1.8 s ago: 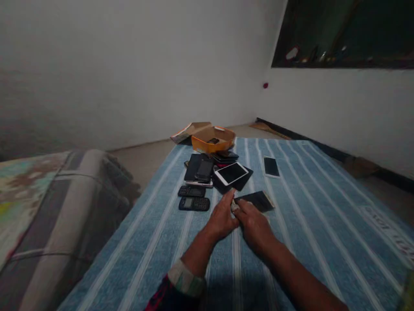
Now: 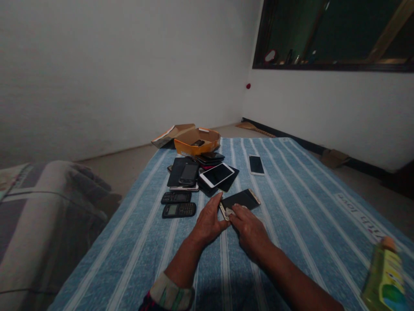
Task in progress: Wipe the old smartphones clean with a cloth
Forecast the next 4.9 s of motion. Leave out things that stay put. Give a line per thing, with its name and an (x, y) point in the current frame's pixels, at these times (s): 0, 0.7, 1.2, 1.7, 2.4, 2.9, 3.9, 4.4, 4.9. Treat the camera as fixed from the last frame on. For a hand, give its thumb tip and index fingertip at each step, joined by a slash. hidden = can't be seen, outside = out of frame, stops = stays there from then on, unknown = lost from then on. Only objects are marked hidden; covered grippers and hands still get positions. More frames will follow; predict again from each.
small white cloth: (229, 212) (227, 214) (250, 200) (241, 206) (246, 202) (238, 204) (229, 207) stops
right hand: (239, 223)/(227, 215) (237, 227)/(224, 218) (258, 210)/(246, 199) (249, 217)/(238, 207) (254, 213)/(244, 203) (246, 217)/(236, 207) (237, 219)/(228, 211) (239, 218)/(229, 209) (236, 214)/(228, 208)

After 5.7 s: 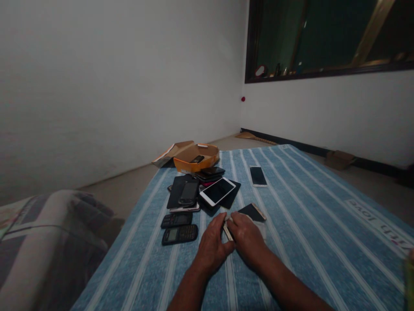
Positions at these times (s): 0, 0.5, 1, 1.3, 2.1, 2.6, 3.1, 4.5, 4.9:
gold smartphone with black screen: (246, 219) (244, 218) (240, 223) stops
small white cloth: (228, 220) (226, 215) (239, 206) (244, 203) (239, 206) (241, 206) (247, 215) (250, 213) (244, 210)
right hand: (231, 226)/(225, 224) (224, 225)/(220, 223) (242, 212)/(237, 214) (250, 210)/(243, 212) (244, 213)/(236, 214) (249, 213)/(239, 211) (255, 225)/(244, 222) (258, 224)/(248, 222) (251, 216)/(243, 214)

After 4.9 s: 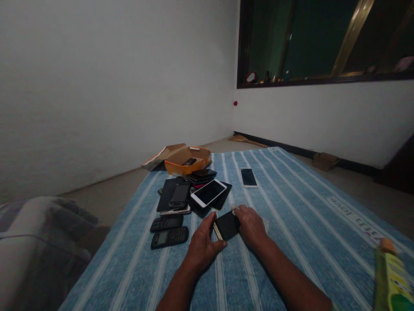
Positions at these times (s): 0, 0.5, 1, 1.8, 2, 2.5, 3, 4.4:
small white cloth: (235, 212) (235, 210) (243, 220) (227, 224) (244, 215) (220, 222) (224, 215) (229, 214)
right hand: (242, 216)/(234, 215) (242, 216)/(234, 214) (254, 232)/(240, 226) (232, 234)/(227, 229) (248, 224)/(242, 222) (223, 229)/(219, 226) (229, 220)/(225, 223) (236, 219)/(228, 219)

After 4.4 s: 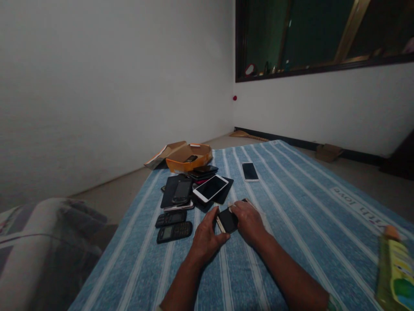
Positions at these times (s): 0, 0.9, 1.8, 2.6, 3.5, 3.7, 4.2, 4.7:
small white cloth: (231, 208) (239, 201) (239, 200) (246, 212) (250, 209) (249, 208) (245, 198) (244, 198)
left hand: (226, 236)/(219, 207) (227, 235)/(219, 207) (227, 234)/(220, 207) (227, 234)/(221, 208) (226, 235)/(223, 212) stops
right hand: (238, 212)/(230, 213) (246, 207)/(239, 206) (246, 205)/(238, 204) (257, 222)/(244, 217) (257, 216)/(246, 207) (258, 215)/(249, 215) (247, 206)/(245, 207) (248, 205)/(245, 206)

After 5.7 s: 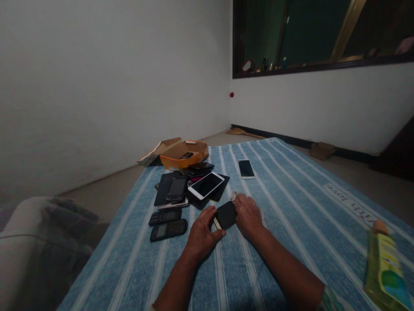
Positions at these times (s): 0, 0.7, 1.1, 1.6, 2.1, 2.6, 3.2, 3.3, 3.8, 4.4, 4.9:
gold smartphone with black screen: (231, 213) (231, 213) (231, 212) (233, 212) (233, 209) (231, 206) (230, 203) (230, 203) (229, 204) (227, 200) (226, 200)
small white cloth: (234, 197) (229, 198) (244, 192) (224, 210) (250, 196) (233, 197) (216, 205) (216, 205) (234, 189) (226, 190) (240, 191)
left hand: (222, 233)/(220, 211) (222, 232)/(219, 209) (222, 232)/(217, 206) (223, 232)/(218, 205) (225, 223)/(223, 214) (221, 215)/(223, 218) (219, 216)/(219, 222) (219, 215)/(219, 222) (218, 215)/(222, 214) stops
right hand: (239, 205)/(233, 204) (232, 206)/(226, 202) (248, 200)/(242, 196) (229, 219)/(219, 211) (257, 203)/(246, 195) (239, 204)/(227, 201) (221, 214)/(210, 212) (221, 214)/(210, 212) (241, 194)/(230, 190) (232, 198)/(221, 197) (244, 186)/(234, 180)

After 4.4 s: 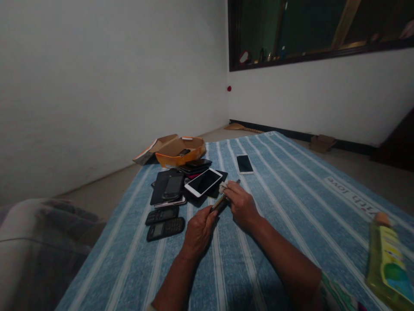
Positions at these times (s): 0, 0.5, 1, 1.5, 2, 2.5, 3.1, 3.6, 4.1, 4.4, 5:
gold smartphone with black screen: (224, 197) (224, 197) (224, 197) (222, 196) (222, 197) (222, 199) (223, 198) (223, 197) (227, 197) (221, 201) (216, 199)
small white cloth: (223, 187) (238, 187) (239, 190) (212, 194) (203, 202) (223, 183) (238, 192) (237, 195) (247, 191) (236, 194) (224, 190)
left hand: (215, 212)/(218, 212) (215, 211)/(218, 214) (214, 211)/(217, 214) (214, 213)/(215, 218) (212, 215)/(212, 222) (216, 214)/(216, 219) (215, 214)/(216, 216) (216, 214)/(216, 218) (219, 214)/(218, 211) (218, 215)/(216, 213) (213, 211)/(216, 208)
right hand: (229, 195)/(218, 194) (242, 183)/(232, 176) (242, 183)/(231, 177) (214, 206)/(206, 207) (207, 211)/(202, 215) (228, 187)/(219, 185) (237, 180)/(232, 177) (234, 185)/(230, 180) (240, 182)/(234, 178) (231, 184)/(222, 184) (223, 183)/(218, 179)

